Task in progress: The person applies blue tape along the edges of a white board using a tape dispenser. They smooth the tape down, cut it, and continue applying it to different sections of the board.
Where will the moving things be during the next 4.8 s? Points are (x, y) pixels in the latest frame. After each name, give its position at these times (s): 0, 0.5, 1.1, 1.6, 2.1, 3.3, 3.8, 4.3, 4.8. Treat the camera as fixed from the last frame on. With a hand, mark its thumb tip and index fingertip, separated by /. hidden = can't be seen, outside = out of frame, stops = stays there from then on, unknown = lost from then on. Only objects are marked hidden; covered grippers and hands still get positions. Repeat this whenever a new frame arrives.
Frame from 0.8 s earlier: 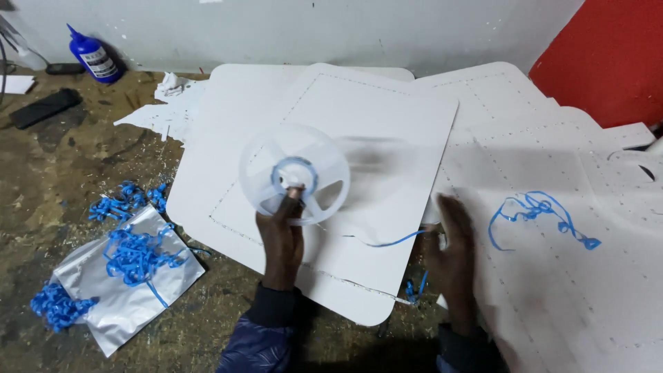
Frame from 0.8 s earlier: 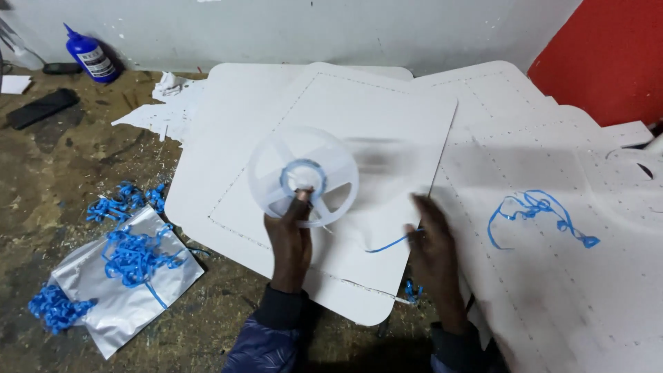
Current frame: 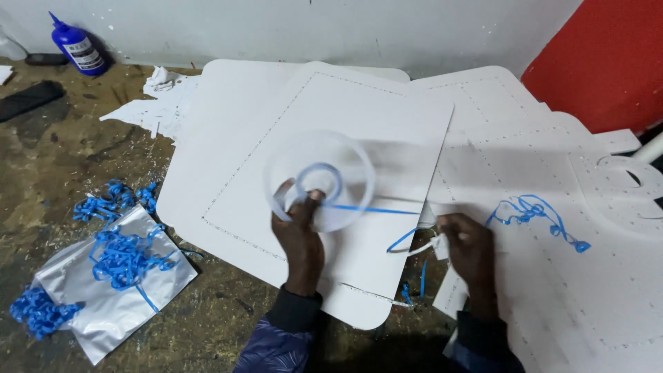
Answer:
translucent plastic reel: (319, 181) (327, 188) (262, 168) (341, 193) (291, 176) (338, 191) (304, 170) (327, 185) (345, 191)
long white strip with blue tape backing: (412, 220) (377, 231) (412, 213) (453, 197) (443, 219) (457, 226) (435, 209) (456, 211) (469, 232)
left hand: (318, 192)/(293, 183) (336, 203)/(318, 199) (268, 183)/(252, 184) (350, 200)/(330, 194) (300, 184)/(288, 182) (344, 202)/(327, 197) (313, 185)/(293, 167) (323, 184)/(303, 179) (356, 203)/(337, 201)
right hand: (438, 223)/(436, 223) (361, 245)/(372, 212) (510, 226)/(505, 227) (373, 241)/(369, 233) (463, 239)/(485, 218) (363, 249)/(357, 248) (439, 236)/(468, 207) (403, 240)/(392, 235) (362, 250)/(372, 214)

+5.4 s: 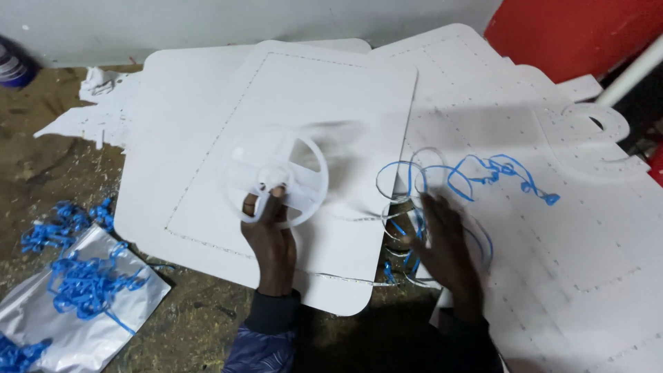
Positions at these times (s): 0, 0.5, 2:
translucent plastic reel: (276, 178) (301, 182) (538, 107)
long white strip with blue tape backing: (414, 192) (423, 208) (420, 208)
left hand: (280, 185)/(263, 185) (308, 192)/(291, 192) (282, 238)/(280, 233)
right hand: (408, 241)/(421, 197) (336, 240)/(334, 223) (375, 232)/(370, 220)

